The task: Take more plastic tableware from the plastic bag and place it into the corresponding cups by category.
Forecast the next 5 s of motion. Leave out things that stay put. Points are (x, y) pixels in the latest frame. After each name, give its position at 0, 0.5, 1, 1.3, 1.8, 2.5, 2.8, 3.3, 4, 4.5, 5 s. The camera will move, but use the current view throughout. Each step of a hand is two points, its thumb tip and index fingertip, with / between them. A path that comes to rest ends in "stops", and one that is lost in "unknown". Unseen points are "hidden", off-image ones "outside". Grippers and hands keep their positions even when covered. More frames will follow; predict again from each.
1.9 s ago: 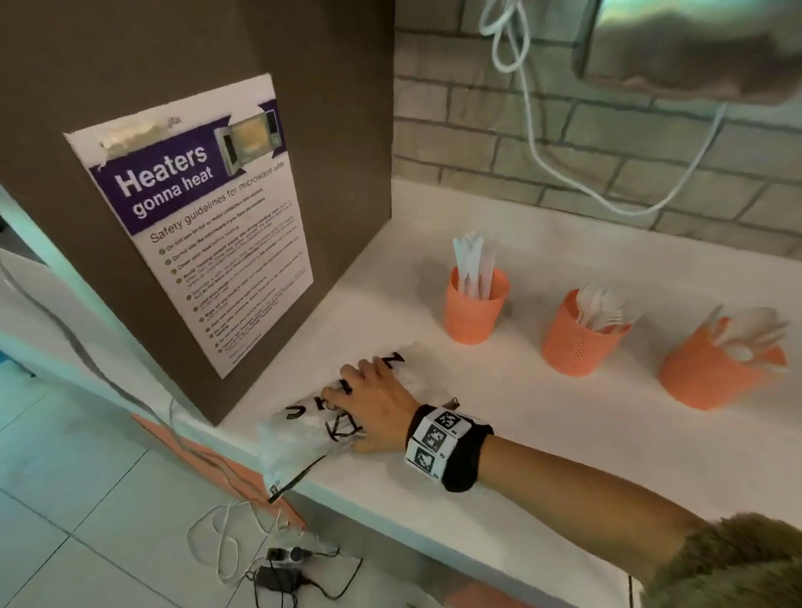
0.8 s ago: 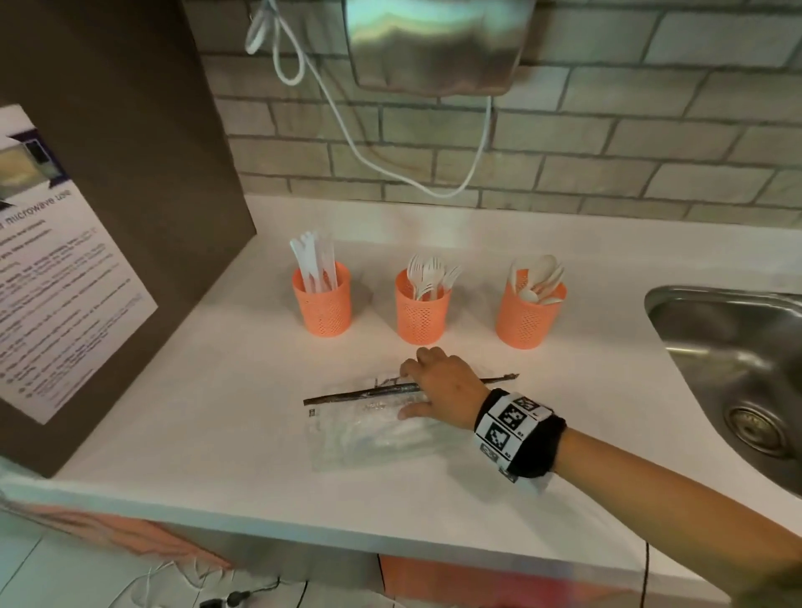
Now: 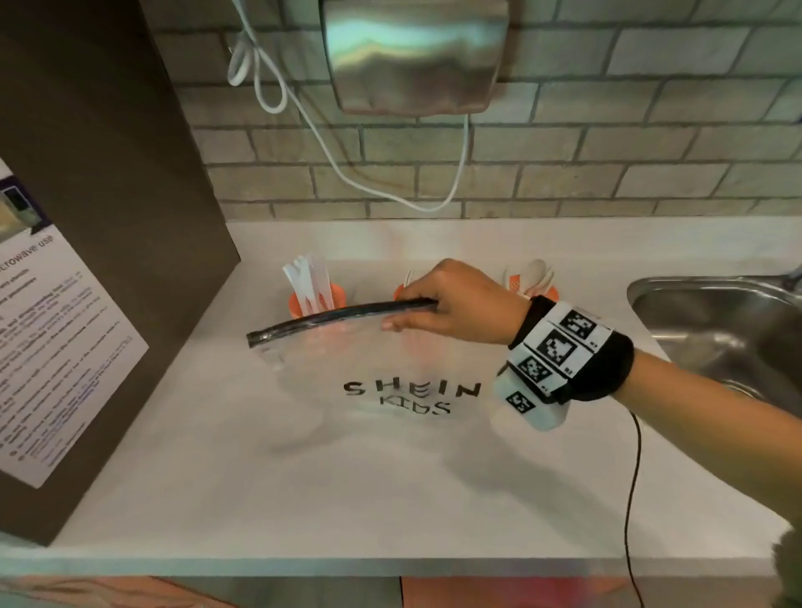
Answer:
clear SHEIN zip bag: hidden hidden hidden hidden hidden (387, 348) (435, 351) (430, 364) (426, 392) (423, 402) (417, 405)

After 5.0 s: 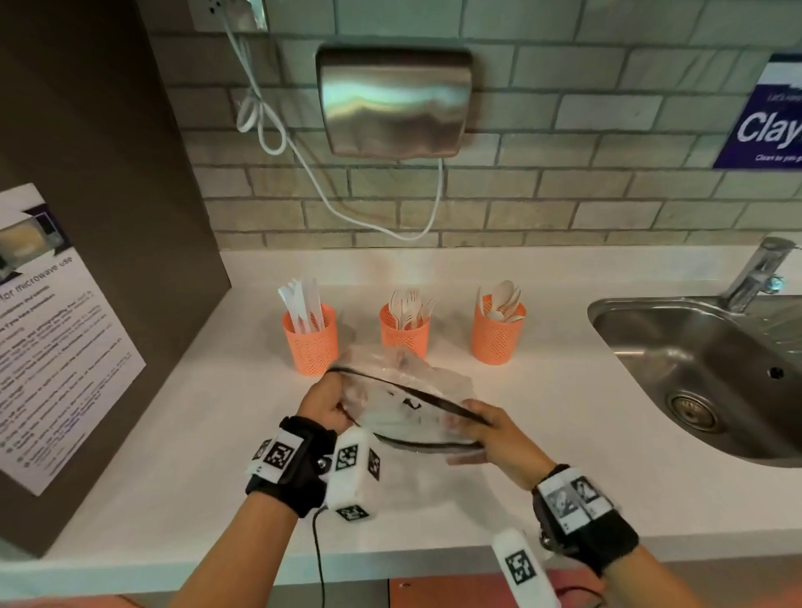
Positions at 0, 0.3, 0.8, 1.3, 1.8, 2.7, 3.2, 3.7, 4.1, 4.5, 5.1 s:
clear SHEIN zip bag: (403, 404) (423, 399) (409, 425) (414, 413) (407, 427) (410, 421) (425, 423) (434, 422) (403, 411) stops
bunch of mixed white plastic cutlery: hidden hidden hidden (414, 413) (411, 426) (414, 416) (425, 420) (411, 424) (401, 426) (396, 428) (390, 420)
left hand: (361, 363)/(377, 362) (409, 418)/(409, 411) (359, 386)/(372, 381) (376, 395)/(389, 404) (370, 401)/(350, 407) (403, 446)/(378, 459) (445, 375)/(446, 382) (360, 388)/(380, 384) (342, 426)/(352, 397) (347, 425)/(356, 394) (356, 432)/(368, 386)
right hand: (452, 424)/(442, 419) (482, 353)/(481, 346) (433, 438)/(444, 452) (479, 354)/(454, 364) (452, 394)/(462, 393) (447, 391)/(440, 373) (347, 523)/(406, 512) (503, 428)/(487, 410) (465, 433)/(455, 426) (426, 437)/(452, 459) (411, 438)/(412, 385)

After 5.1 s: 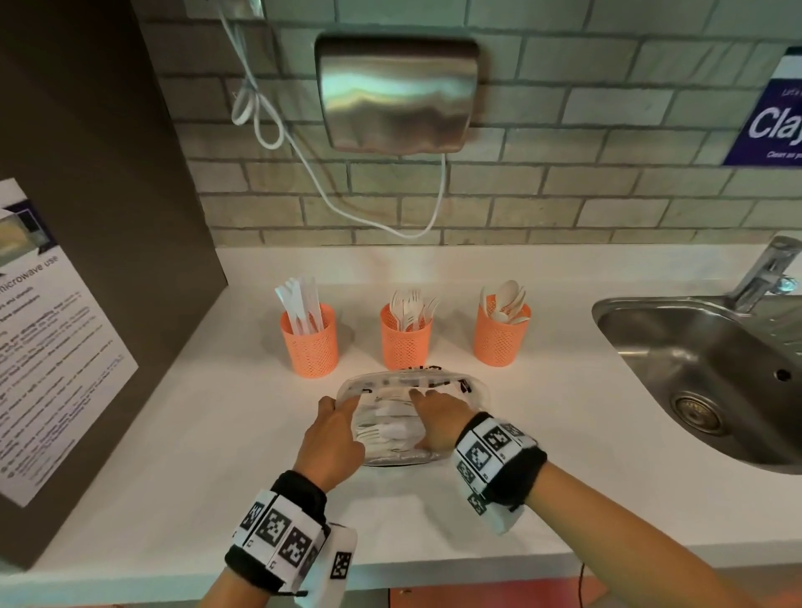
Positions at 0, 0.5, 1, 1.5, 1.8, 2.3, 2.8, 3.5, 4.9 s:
clear SHEIN zip bag: (403, 417) (399, 425) (399, 424) (399, 427) (400, 430) (401, 429) (399, 430) (423, 416) (423, 416)
bunch of mixed white plastic cutlery: (391, 426) (384, 423) (384, 426) (386, 416) (388, 418) (392, 423) (387, 404) (447, 284) (426, 297)
left hand: (356, 439)/(368, 391) (349, 436)/(356, 385) (350, 431)/(357, 384) (350, 429)/(356, 386) (350, 423)/(351, 384) (352, 423)/(347, 387) (334, 412)/(351, 383) (335, 369)/(349, 364) (415, 340)/(436, 333)
right hand: (413, 445)/(414, 389) (397, 442)/(398, 400) (384, 444)/(386, 407) (381, 439)/(387, 400) (393, 437)/(397, 403) (394, 440)/(392, 409) (394, 422)/(383, 394) (425, 286)/(427, 284) (393, 318)/(399, 313)

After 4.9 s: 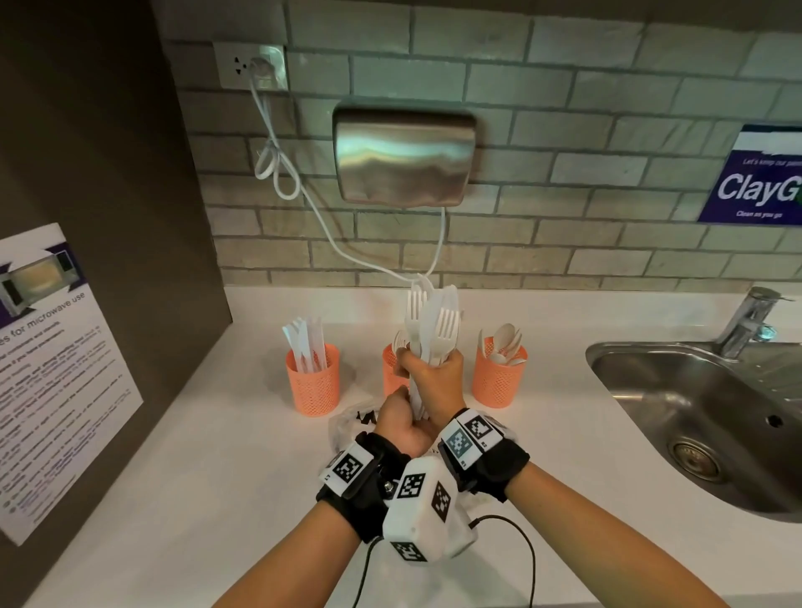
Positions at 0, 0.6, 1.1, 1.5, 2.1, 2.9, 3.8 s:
bunch of mixed white plastic cutlery: (430, 338) (449, 353) (435, 378) (436, 378) (449, 375) (444, 371) (451, 376)
bunch of white plastic knives: hidden hidden hidden (402, 342) (419, 389) (396, 381) (415, 356)
left hand: (418, 379)/(438, 373) (415, 356)/(416, 351) (418, 341)/(414, 343) (397, 333)/(400, 340) (383, 336)/(384, 342) (367, 336)/(370, 336) (428, 326)/(436, 356)
right hand: (398, 358)/(404, 352) (428, 382)/(429, 378) (415, 415)/(420, 398) (414, 418)/(421, 408) (428, 385)/(421, 400) (427, 385)/(421, 392) (424, 380)/(418, 396)

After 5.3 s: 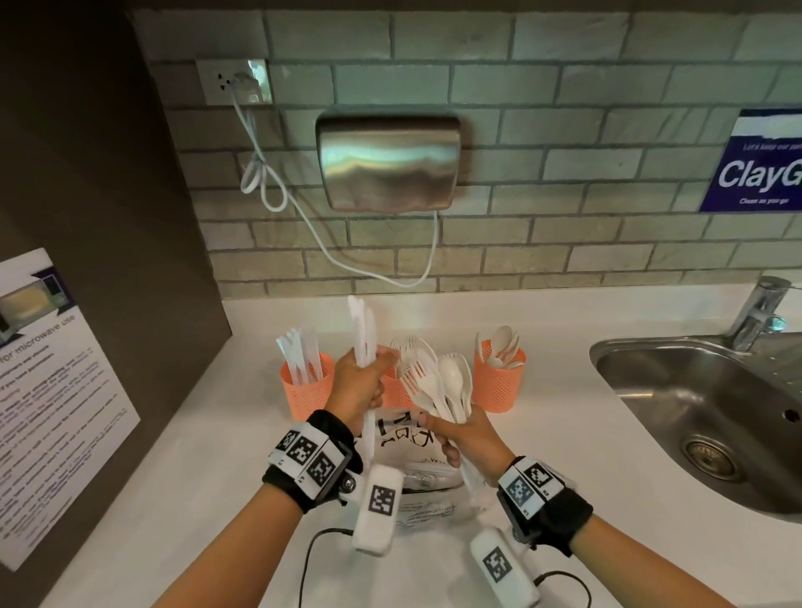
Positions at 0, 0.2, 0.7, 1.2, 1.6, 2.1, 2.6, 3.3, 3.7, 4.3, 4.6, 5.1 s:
bunch of mixed white plastic cutlery: (445, 401) (442, 403) (439, 409) (441, 406) (444, 403) (446, 413) (451, 415) (452, 414) (452, 413) (451, 416) (446, 414) (440, 418)
bunch of white plastic knives: (366, 361) (378, 352) (385, 343) (384, 349) (393, 354) (332, 341) (369, 366) (397, 364) (404, 384) (364, 374) (369, 345) (386, 353)
left hand: (394, 349)/(392, 352) (410, 360)/(408, 363) (403, 361)/(405, 363) (411, 361)/(408, 369) (434, 372)/(418, 378) (345, 328)/(349, 330) (400, 355)/(403, 366) (406, 365)/(411, 367) (430, 380)/(430, 377) (370, 340)/(373, 344) (389, 314)/(393, 352) (410, 353)/(414, 370)
right hand: (417, 417)/(422, 417) (417, 429)/(421, 424) (428, 446)/(431, 433) (431, 437)/(432, 420) (431, 431)/(432, 409) (435, 439)/(437, 422) (422, 433)/(446, 430) (429, 412)/(438, 431) (431, 400)/(422, 418) (424, 410)/(409, 422) (419, 407)/(395, 421) (411, 413)/(392, 416)

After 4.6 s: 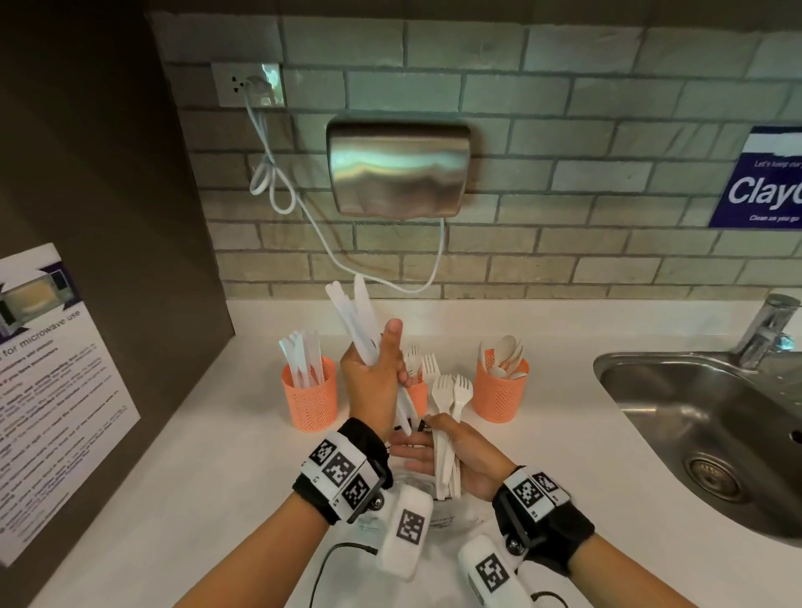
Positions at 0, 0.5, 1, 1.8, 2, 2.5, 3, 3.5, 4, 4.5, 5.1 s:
bunch of mixed white plastic cutlery: (447, 424) (441, 427) (454, 405) (443, 392) (441, 393) (434, 399) (425, 403) (425, 403) (420, 404) (416, 389) (416, 394)
bunch of white plastic knives: (372, 351) (390, 359) (290, 314) (315, 350) stops
few white plastic spoons: hidden hidden hidden hidden hidden hidden (382, 357) (373, 372) (381, 376) (345, 362) (372, 369)
left hand: (394, 321)/(397, 359) (413, 361)/(417, 378) (306, 301)/(308, 331) (327, 340)/(324, 330) (338, 338)/(333, 330) (403, 348)/(405, 361) (373, 336)/(372, 343) (400, 372)/(400, 378) (406, 380)/(408, 384) (359, 351)/(367, 361) (385, 361)/(400, 371)
right hand: (421, 415)/(396, 428) (412, 421)/(392, 424) (431, 406)/(441, 417) (420, 390)/(434, 404) (417, 391)/(433, 410) (408, 390)/(418, 408) (395, 398)/(389, 411) (397, 398)/(401, 411) (392, 398)/(384, 397) (396, 404)/(400, 406) (387, 409)/(398, 399)

